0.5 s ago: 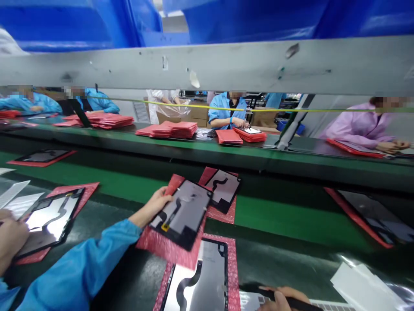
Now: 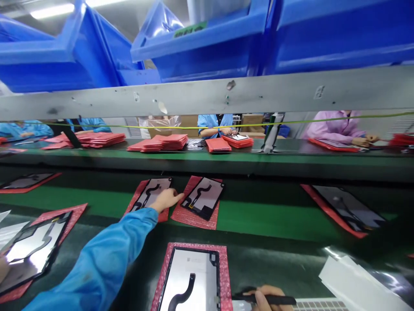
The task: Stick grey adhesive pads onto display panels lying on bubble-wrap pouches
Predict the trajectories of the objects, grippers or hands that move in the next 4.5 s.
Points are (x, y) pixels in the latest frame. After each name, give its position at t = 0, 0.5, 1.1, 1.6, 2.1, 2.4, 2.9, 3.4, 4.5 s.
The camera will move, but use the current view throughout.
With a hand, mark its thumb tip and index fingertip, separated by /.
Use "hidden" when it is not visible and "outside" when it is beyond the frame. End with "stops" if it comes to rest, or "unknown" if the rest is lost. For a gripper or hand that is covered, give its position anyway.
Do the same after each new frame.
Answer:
display panel on red bubble-wrap pouch: (202, 199) (204, 201) (187, 292) outside outside outside stops
black tweezers: hidden (269, 301) (286, 295) (274, 309) (271, 306) (270, 297) (243, 277) (243, 276) outside
left hand: (179, 190)/(176, 188) (193, 192)/(191, 192) (166, 281)/(163, 253) outside/(152, 302) outside/(167, 286) outside outside/(224, 306) outside/(222, 298) outside

